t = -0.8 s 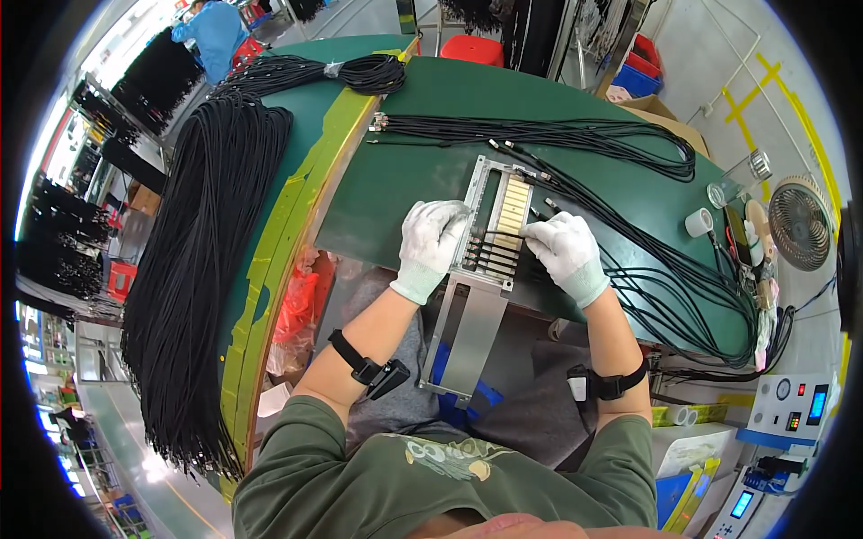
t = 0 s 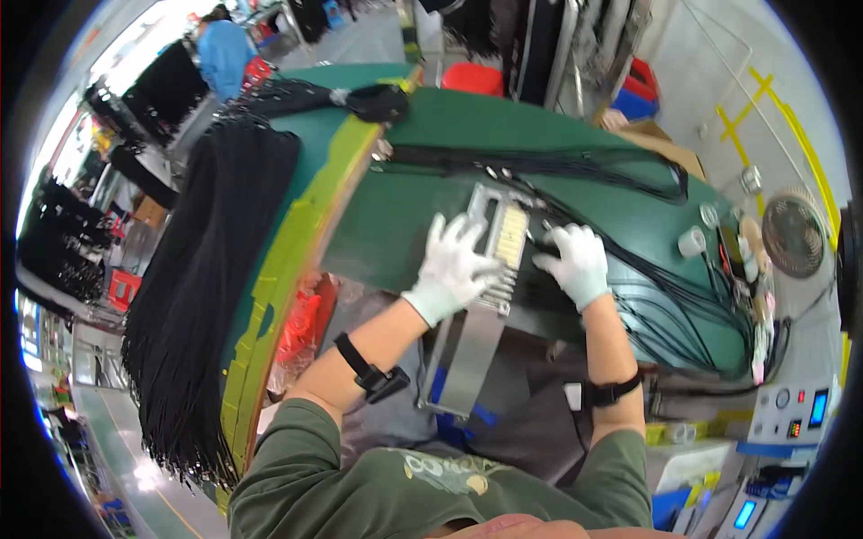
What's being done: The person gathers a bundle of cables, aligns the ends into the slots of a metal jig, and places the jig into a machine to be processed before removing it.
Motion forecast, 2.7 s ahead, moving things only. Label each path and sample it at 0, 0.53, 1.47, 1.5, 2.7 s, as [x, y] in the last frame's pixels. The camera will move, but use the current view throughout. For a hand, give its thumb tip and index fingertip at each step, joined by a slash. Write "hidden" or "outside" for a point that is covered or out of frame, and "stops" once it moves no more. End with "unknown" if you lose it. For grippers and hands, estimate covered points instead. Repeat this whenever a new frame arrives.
black cable with metal plug: [546, 248] [507, 262] [501, 239] [504, 245] [518, 265]
left hand: [494, 278]/[495, 260] [498, 267]/[492, 257] [466, 238]/[462, 232] [465, 237]/[461, 231] [503, 272]/[506, 259]
right hand: [547, 252]/[553, 243] [509, 273]/[511, 258] [534, 259]/[539, 256] [537, 257]/[541, 255] [545, 244]/[554, 238]

